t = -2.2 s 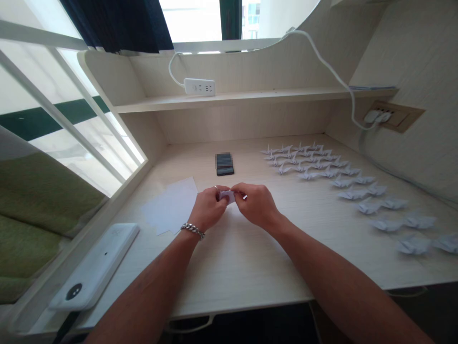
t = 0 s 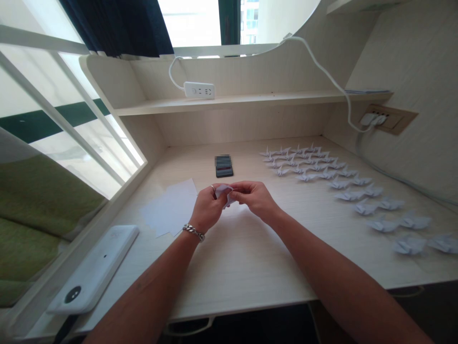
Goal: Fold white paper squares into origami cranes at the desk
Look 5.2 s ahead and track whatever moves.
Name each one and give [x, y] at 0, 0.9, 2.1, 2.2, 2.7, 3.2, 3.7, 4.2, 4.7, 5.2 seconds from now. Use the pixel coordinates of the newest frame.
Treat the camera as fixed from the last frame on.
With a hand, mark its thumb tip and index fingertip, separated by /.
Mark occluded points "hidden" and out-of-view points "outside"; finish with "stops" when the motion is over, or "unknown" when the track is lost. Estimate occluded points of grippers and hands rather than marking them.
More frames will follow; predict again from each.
partly folded white origami paper: [225, 194] [228, 195] [227, 194] [226, 193] [227, 195] [229, 195] [229, 195] [231, 192] [235, 192] [236, 193]
left hand: [231, 190]/[232, 190] [237, 195]/[234, 186] [231, 190]/[231, 185] [231, 191]/[231, 183] [232, 195]/[232, 189] [234, 192]/[229, 187] [234, 194]/[230, 189] [225, 181]/[230, 186] [232, 189]/[234, 187] [233, 191]/[237, 188]
right hand: [228, 195]/[226, 187] [232, 193]/[230, 189] [234, 186]/[232, 186] [231, 190]/[230, 184] [233, 191]/[232, 186] [232, 191]/[232, 189] [233, 190]/[231, 187] [232, 186]/[233, 188] [231, 188]/[233, 188] [232, 190]/[237, 191]

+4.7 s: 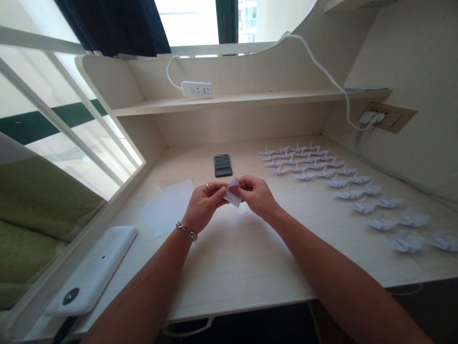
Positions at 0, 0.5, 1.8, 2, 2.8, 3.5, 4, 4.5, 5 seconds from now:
partly folded white origami paper: [233, 192] [234, 193] [229, 195] [228, 196] [232, 206] [232, 207] [231, 200] [232, 190] [233, 196]
left hand: [230, 189]/[232, 187] [231, 191]/[235, 188] [231, 191]/[231, 191] [232, 192]/[229, 192] [236, 204]/[231, 207] [236, 201]/[232, 209] [235, 197]/[233, 194] [241, 203]/[232, 189] [231, 193]/[229, 191]

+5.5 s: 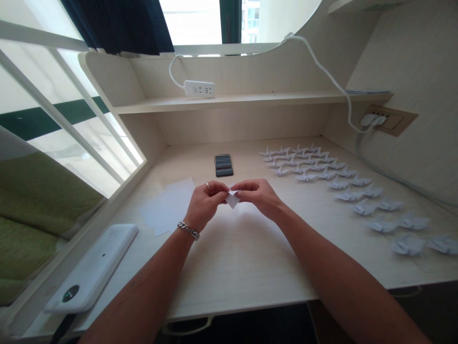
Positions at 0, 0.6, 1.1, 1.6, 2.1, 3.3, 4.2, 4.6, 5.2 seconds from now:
partly folded white origami paper: [233, 198] [231, 196] [233, 190] [233, 194] [232, 196] [230, 186] [226, 185] [229, 186] [227, 192]
left hand: [230, 193]/[229, 191] [232, 190]/[225, 183] [230, 191]/[224, 183] [223, 185]/[222, 178] [225, 189]/[224, 181] [231, 185]/[227, 182] [224, 185]/[224, 178] [226, 184]/[227, 178] [233, 194]/[224, 185]
right hand: [235, 193]/[230, 189] [231, 196]/[237, 193] [233, 195]/[238, 183] [230, 191]/[235, 197] [230, 191]/[231, 199] [231, 190]/[226, 185] [237, 191]/[226, 182] [236, 183]/[235, 178] [233, 188]/[232, 185]

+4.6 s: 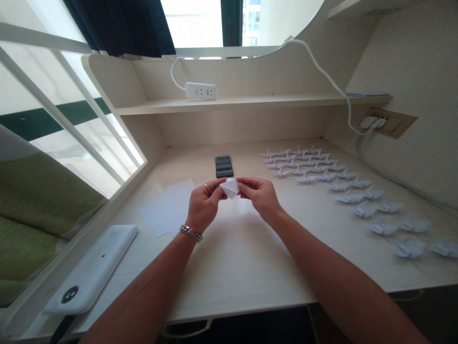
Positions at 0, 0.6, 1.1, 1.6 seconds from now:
partly folded white origami paper: [230, 187] [228, 193] [226, 198] [227, 193]
left hand: [227, 186]/[227, 180] [233, 196]/[225, 187] [233, 195]/[231, 188] [232, 189]/[235, 190]
right hand: [236, 185]/[235, 180] [234, 189]/[233, 186] [233, 196]/[229, 188] [233, 191]/[233, 190]

